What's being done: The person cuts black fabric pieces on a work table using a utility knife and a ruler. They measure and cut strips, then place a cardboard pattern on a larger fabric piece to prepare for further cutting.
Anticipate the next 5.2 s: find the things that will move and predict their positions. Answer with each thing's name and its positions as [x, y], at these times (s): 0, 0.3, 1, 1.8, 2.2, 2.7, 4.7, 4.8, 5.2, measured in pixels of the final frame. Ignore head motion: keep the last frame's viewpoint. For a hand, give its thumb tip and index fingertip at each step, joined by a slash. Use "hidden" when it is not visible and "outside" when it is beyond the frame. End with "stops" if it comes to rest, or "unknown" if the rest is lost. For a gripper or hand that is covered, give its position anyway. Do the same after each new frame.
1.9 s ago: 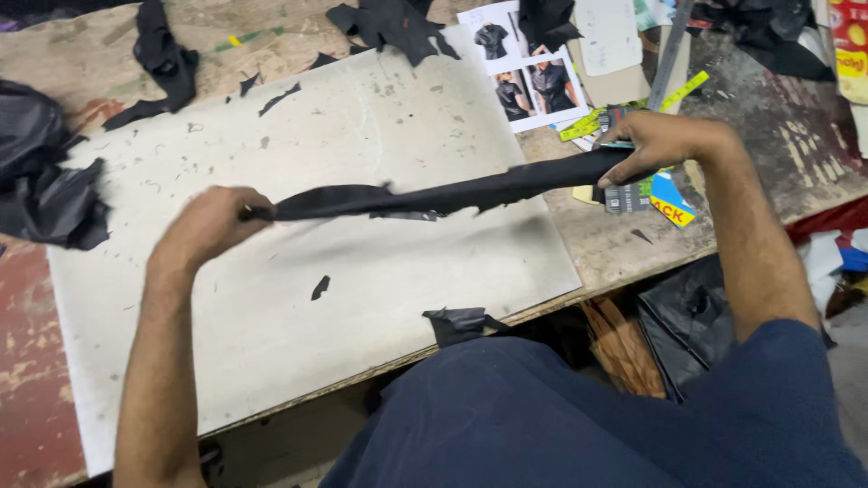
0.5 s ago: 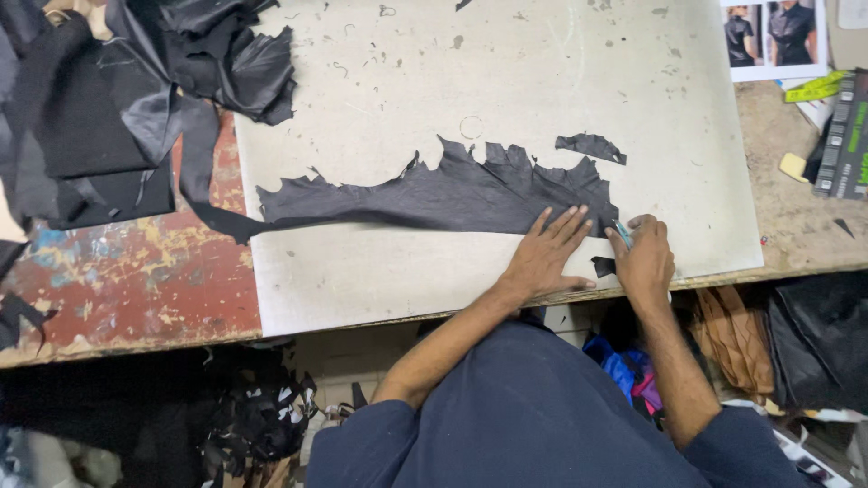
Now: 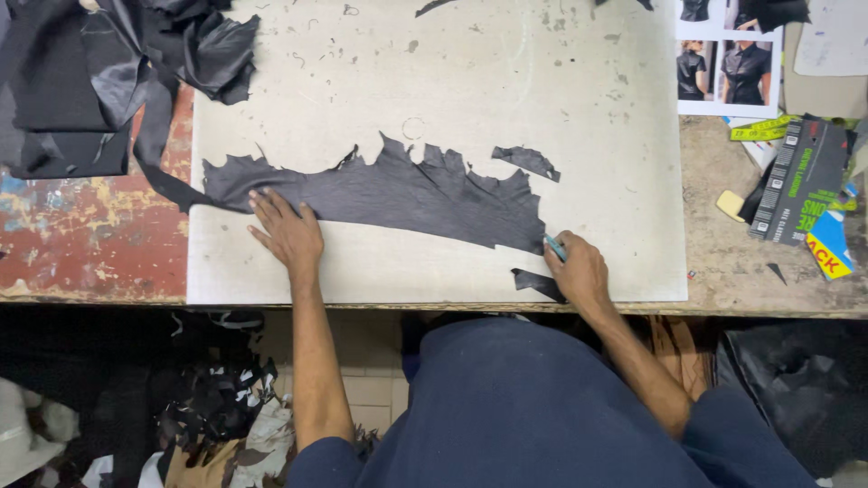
teal utility knife: [555, 248] [575, 251] [621, 222] [632, 214] stops
long steel ruler: outside outside outside hidden hidden hidden hidden hidden [510, 233]
left hand: [308, 204]/[267, 189] [526, 242]/[478, 201] [305, 193]/[261, 179] [264, 178]/[240, 170] [349, 164]/[338, 166] [338, 162]/[327, 168] [321, 201]/[294, 174] stops
right hand: [547, 247]/[556, 247] [563, 252]/[569, 246] [618, 238]/[619, 222] [511, 296]/[494, 231] [475, 294]/[461, 222] [483, 276]/[486, 208] unknown

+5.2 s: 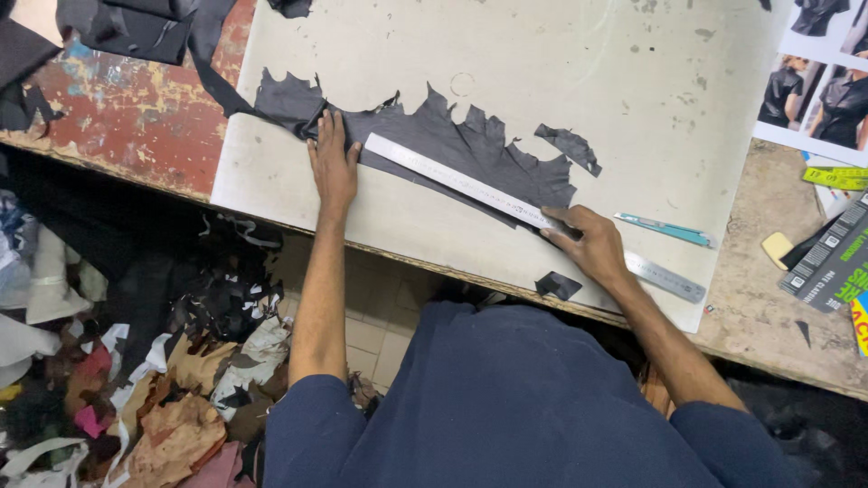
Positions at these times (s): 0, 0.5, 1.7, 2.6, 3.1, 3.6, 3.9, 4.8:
long steel ruler: [532, 216] [533, 216] [528, 214] [523, 217] [522, 217] [522, 217] [520, 215] [518, 199]
left hand: [358, 141]/[341, 108] [373, 161]/[381, 152] [373, 170]/[381, 166] [417, 219]/[422, 179] [417, 254]/[437, 187] [415, 243]/[435, 187] [373, 180]/[386, 169] [373, 162]/[383, 154]
right hand: [547, 237]/[547, 214] [544, 233]/[543, 211] [593, 244]/[587, 222] [574, 210]/[584, 216] [584, 216]/[590, 208] [594, 221]/[604, 203] [605, 256]/[604, 235] [614, 242]/[607, 225]

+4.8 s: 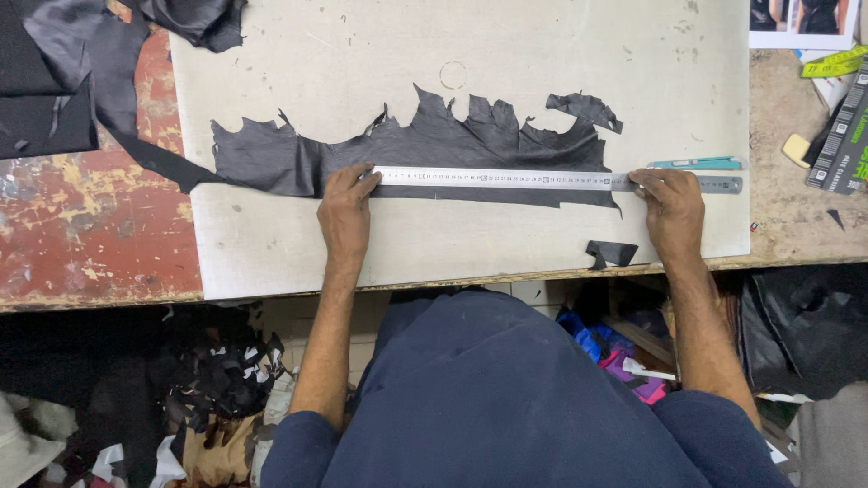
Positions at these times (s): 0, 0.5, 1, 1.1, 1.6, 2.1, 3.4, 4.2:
teal utility knife: [696, 164] [696, 164] [696, 164] [696, 164] [696, 164] [692, 148] [392, 202] [594, 212]
long steel ruler: [549, 179] [548, 186] [551, 189] [555, 190] [569, 192] stops
left hand: [367, 187]/[377, 174] [367, 197]/[377, 187] [387, 199]/[406, 176] [394, 194]/[431, 170] [428, 158]/[487, 176] [440, 164]/[496, 185] [486, 207]/[474, 185] [431, 157]/[478, 155]
right hand: [642, 190]/[633, 175] [640, 191]/[633, 176] [635, 190]/[633, 177] [634, 190]/[631, 177] [662, 176]/[646, 165] [690, 149]/[701, 137] [388, 220]/[380, 206] [588, 223]/[588, 216]

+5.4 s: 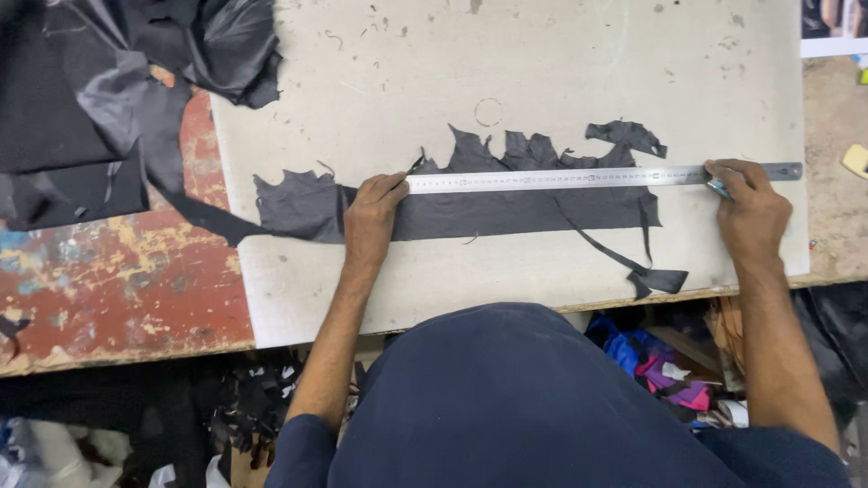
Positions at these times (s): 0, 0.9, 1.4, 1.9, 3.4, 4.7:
teal utility knife: [719, 188] [721, 186] [720, 176] [508, 170] [674, 139] [630, 180]
long steel ruler: [597, 178] [595, 175] [595, 174] [596, 175] [607, 139] [607, 139]
left hand: [397, 196]/[403, 183] [399, 195]/[407, 185] [402, 192]/[407, 180] [434, 216]/[446, 178] [419, 204]/[452, 174] [627, 166]/[624, 156]
right hand: [729, 188]/[709, 171] [730, 184]/[714, 162] [724, 178]/[721, 157] [512, 179]/[504, 163] [678, 152]/[666, 149] [632, 193]/[634, 176]

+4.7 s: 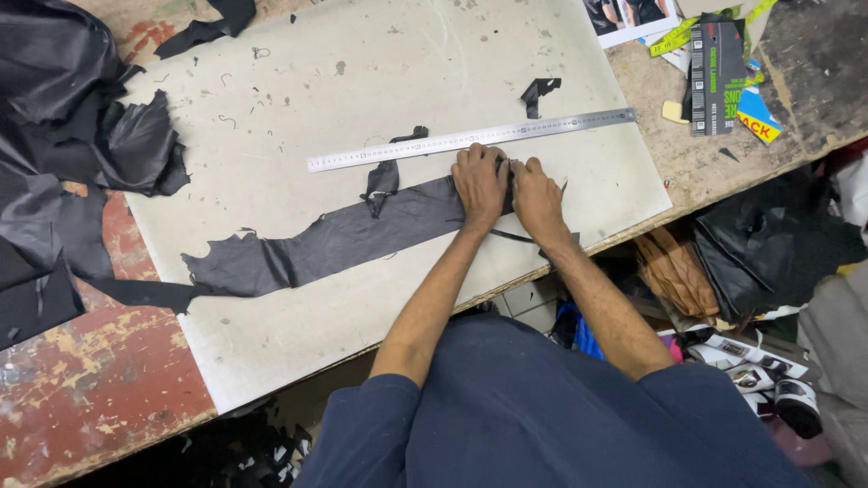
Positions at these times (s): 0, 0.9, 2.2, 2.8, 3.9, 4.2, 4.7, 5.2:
black leather panel: [387, 228] [387, 228] [488, 215] [568, 122] outside stops
teal utility knife: [517, 174] [392, 246] [512, 107] stops
jagged black leather offcut with tail: hidden hidden [260, 262] [260, 262] [260, 262] [260, 262] [260, 262] [248, 248]
folded black leather piece: hidden hidden outside outside outside [549, 122] [476, 109] outside
left hand: [506, 163]/[501, 155] [325, 233]/[315, 220] [462, 260]/[465, 249] [516, 48]/[510, 21] [541, 33]/outside [521, 139]/[512, 126] [419, 132]/[415, 133] [344, 229]/[305, 228]
right hand: [519, 183]/[516, 170] [397, 250]/[394, 234] [479, 210]/[446, 179] [609, 170]/[607, 150] outside [577, 92]/[564, 82] [535, 67]/[534, 55] [502, 28]/outside

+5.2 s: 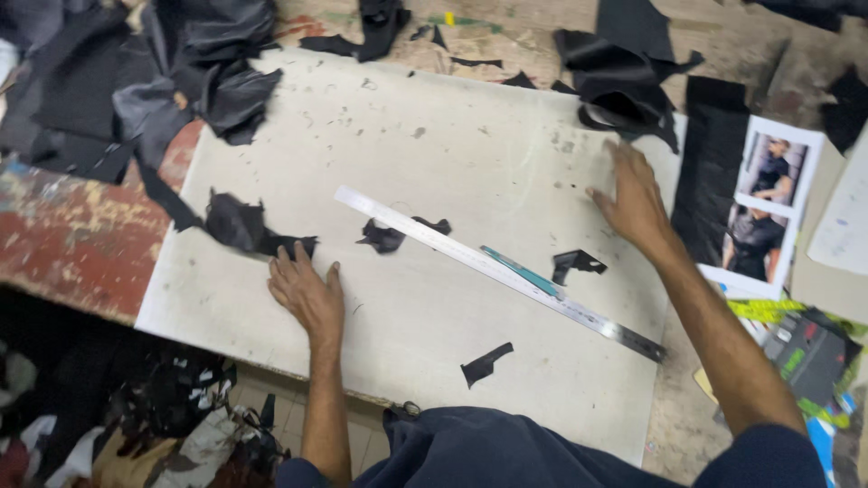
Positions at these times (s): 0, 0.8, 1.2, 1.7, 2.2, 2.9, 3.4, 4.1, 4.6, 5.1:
teal utility knife: [522, 271] [522, 271] [522, 271] [522, 271] [525, 263] [530, 251] [541, 257] stops
jagged black leather offcut with tail: [251, 228] [484, 367] [438, 351] [410, 339] hidden hidden hidden hidden hidden hidden
long ragged black leather scrap: [378, 27] [378, 27] [378, 27] [378, 27] [378, 27] [435, 207] [427, 235] [360, 362] [509, 435] [483, 293]
left hand: [340, 262]/[307, 241] [499, 421]/[514, 410] [414, 363]/[412, 350] [386, 329]/[393, 303] [382, 260]/[393, 254] [231, 219]/[229, 208] [422, 262]/[450, 255] [288, 326]/[290, 325] [309, 345]/[313, 339] [278, 234]/[282, 234]
right hand: [592, 191]/[610, 146] [495, 340]/[461, 324] [488, 358]/[464, 311] [458, 306]/[440, 287] [403, 101]/[403, 56] [491, 285]/[501, 266] [492, 370]/[506, 367] [471, 449]/[469, 464] outside [743, 417]/[734, 423]

